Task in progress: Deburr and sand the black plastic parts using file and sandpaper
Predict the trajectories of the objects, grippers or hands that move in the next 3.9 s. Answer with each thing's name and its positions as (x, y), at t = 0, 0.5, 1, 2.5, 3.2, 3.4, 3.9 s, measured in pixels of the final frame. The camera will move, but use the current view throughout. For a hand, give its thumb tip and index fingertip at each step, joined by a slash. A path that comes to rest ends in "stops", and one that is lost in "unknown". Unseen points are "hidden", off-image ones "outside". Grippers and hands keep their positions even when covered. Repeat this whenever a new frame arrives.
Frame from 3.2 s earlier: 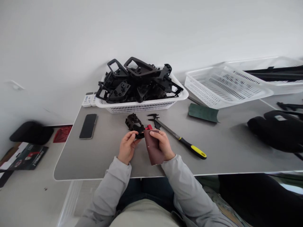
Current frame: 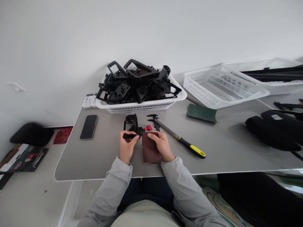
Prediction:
black plastic frame part: (131, 127) (132, 127) (134, 126) (140, 125) (141, 125) (140, 125) (138, 128)
maroon sandpaper with green back: (151, 148) (150, 151) (150, 151) (146, 147) (148, 150) (152, 147) (156, 140)
left hand: (138, 135)/(128, 134) (136, 134)/(130, 134) (136, 134)/(132, 133) (135, 135)/(125, 130) (138, 137)/(126, 129) (133, 134)/(123, 128) (128, 132)/(118, 126)
right hand: (147, 133)/(146, 135) (144, 136)/(143, 138) (144, 136)/(143, 138) (143, 134)/(142, 136) (143, 137)/(141, 137) (150, 133)/(147, 133) (158, 127)/(156, 127)

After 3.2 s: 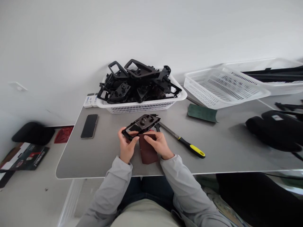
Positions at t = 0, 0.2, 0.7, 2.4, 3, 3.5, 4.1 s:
black plastic frame part: (141, 125) (141, 125) (138, 128) (127, 131) (121, 132) (121, 133) (130, 127)
maroon sandpaper with green back: (148, 149) (152, 146) (156, 140) hidden (150, 148) (147, 149) (153, 146)
left hand: (138, 136)/(126, 129) (133, 134)/(123, 128) (128, 131)/(118, 126) (140, 137)/(138, 133) (139, 135)/(137, 132) (139, 135)/(137, 132) (142, 137)/(139, 133)
right hand: (143, 137)/(141, 137) (150, 133)/(147, 133) (158, 127)/(156, 127) unknown

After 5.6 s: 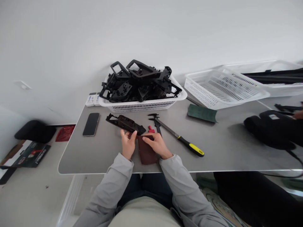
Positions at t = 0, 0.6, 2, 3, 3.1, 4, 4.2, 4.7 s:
black plastic frame part: (124, 123) (128, 124) (139, 126) (133, 124) stops
maroon sandpaper with green back: (147, 150) (146, 145) (150, 141) (145, 149) (144, 149) (150, 143) (149, 145) (145, 148)
left hand: (136, 131)/(128, 128) (132, 128)/(118, 124) (138, 133)/(134, 130) (132, 130)/(128, 125) stops
right hand: (143, 136)/(141, 137) (144, 133)/(142, 134) (148, 129)/(146, 129) (141, 136)/(139, 137) (141, 136)/(139, 137) (148, 131)/(147, 132) (146, 133)/(144, 134) (143, 135)/(141, 136)

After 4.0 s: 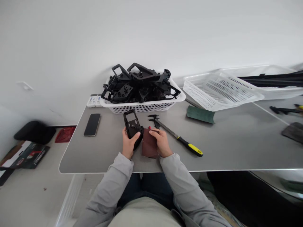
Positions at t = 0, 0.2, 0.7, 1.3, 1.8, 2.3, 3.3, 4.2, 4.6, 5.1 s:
black plastic frame part: (133, 127) (132, 127) (132, 126) (130, 127) (126, 126) (127, 126) (128, 127) stops
maroon sandpaper with green back: (150, 143) (149, 145) (146, 148) (149, 133) (148, 122) (142, 122) stops
left hand: (137, 131)/(129, 126) (136, 131)/(129, 126) (134, 131)/(128, 126) (135, 130)/(126, 126) (130, 127)/(123, 125) (129, 129)/(124, 125) (130, 130)/(124, 127) stops
right hand: (148, 131)/(147, 132) (146, 133)/(145, 134) (144, 135)/(141, 137) (154, 126)/(153, 127) (152, 121)/(153, 124) (147, 128)/(147, 129) (146, 132)/(145, 127) stops

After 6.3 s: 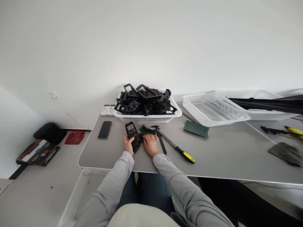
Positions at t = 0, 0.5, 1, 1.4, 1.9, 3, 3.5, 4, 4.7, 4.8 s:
black plastic frame part: (133, 136) (132, 139) (135, 137) (141, 144) (135, 148) stops
small black abrasive pad: (143, 138) (143, 141) (146, 140) (148, 143) (151, 133) (140, 138) (134, 155) (134, 144) (141, 136) (139, 133)
left hand: (133, 137)/(129, 135) (128, 136)/(130, 135) (129, 136)/(131, 133) (131, 136)/(131, 141) (132, 137)/(140, 139) (132, 138)/(137, 140) (130, 138)/(137, 144) (131, 137)/(136, 140) stops
right hand: (145, 138)/(142, 137) (141, 140)/(139, 134) (143, 140)/(140, 134) (145, 137)/(147, 142) (148, 134)/(147, 128) (139, 139)/(135, 136) (133, 154)/(131, 155) (135, 141)/(132, 139) (139, 136)/(136, 134) (138, 133)/(134, 130)

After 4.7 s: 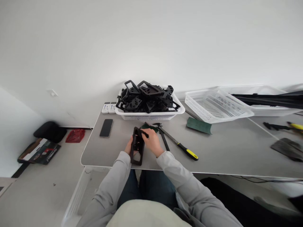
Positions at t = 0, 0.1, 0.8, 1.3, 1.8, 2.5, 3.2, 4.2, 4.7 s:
black plastic frame part: (137, 146) (137, 146) (137, 144) (137, 145) (135, 142) (143, 148) (139, 156) stops
small black abrasive pad: (144, 134) (142, 131) (144, 158) (143, 157) (135, 152) (152, 153) (140, 139) (152, 139) (151, 142)
left hand: (133, 134)/(139, 137) (132, 134)/(140, 136) (131, 134)/(140, 137) (131, 134)/(140, 137) (127, 135)/(138, 138) (136, 138)/(138, 135) (142, 144)/(142, 143) (140, 142)/(143, 139) (138, 141)/(141, 138)
right hand: (142, 134)/(138, 132) (141, 131)/(137, 128) (148, 158)/(140, 160) (145, 156)/(138, 156) (134, 154)/(131, 148) (151, 152)/(148, 149) (142, 138)/(137, 140) (152, 140)/(147, 139) (148, 143)/(146, 142)

